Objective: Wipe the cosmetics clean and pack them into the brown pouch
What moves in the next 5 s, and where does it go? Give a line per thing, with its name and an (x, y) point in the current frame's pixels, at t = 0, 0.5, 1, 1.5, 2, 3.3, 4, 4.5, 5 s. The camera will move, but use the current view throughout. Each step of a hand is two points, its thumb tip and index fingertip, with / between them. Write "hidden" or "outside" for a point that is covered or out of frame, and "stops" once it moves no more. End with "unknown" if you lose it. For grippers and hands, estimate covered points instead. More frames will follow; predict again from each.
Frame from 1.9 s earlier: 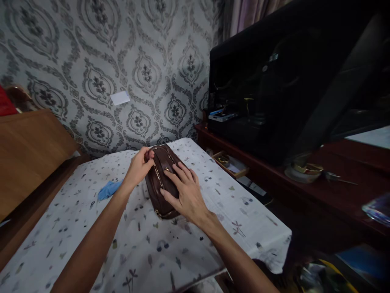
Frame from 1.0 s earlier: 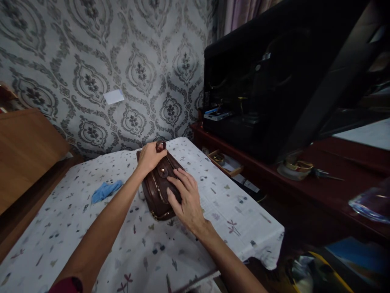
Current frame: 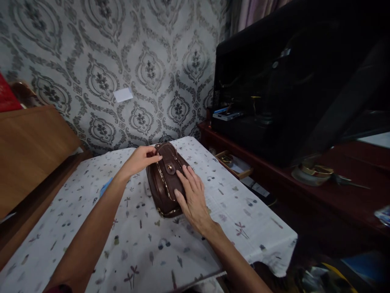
left hand: (163, 157)/(158, 160) (158, 156)/(153, 163) (160, 157)/(154, 165) (180, 158)/(176, 158) (176, 154)/(176, 156) (179, 173)/(183, 164) (179, 155)/(178, 160) (181, 161)/(179, 167) (162, 160)/(154, 167)
right hand: (178, 189)/(176, 171) (175, 189)/(177, 168) (174, 189)/(181, 169) (180, 191)/(183, 173) (178, 188)/(195, 170) stops

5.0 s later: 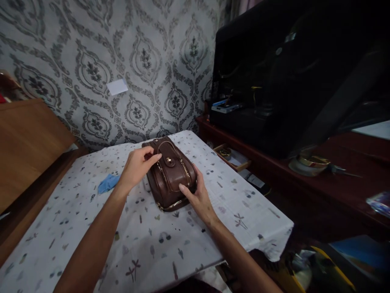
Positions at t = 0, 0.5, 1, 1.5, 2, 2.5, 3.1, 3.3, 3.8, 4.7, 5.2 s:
left hand: (161, 155)/(152, 162) (162, 160)/(153, 169) (160, 175)/(158, 170) (158, 165)/(155, 171) (162, 171)/(157, 180) (180, 161)/(176, 161) (181, 154)/(177, 161) (185, 158)/(183, 165) (183, 168)/(186, 162) (188, 170)/(190, 171) (175, 162)/(172, 167)
right hand: (181, 183)/(192, 164) (181, 184)/(196, 163) (182, 187)/(169, 179) (182, 186)/(169, 178) (182, 186)/(175, 175) (180, 184)/(195, 166) (178, 184)/(191, 167) stops

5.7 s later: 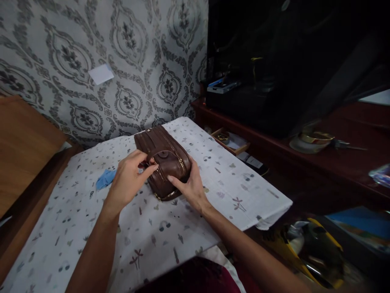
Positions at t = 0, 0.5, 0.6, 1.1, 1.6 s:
left hand: (156, 163)/(153, 167) (158, 164)/(152, 176) (159, 166)/(154, 177) (154, 179)/(147, 164) (155, 178)/(151, 162)

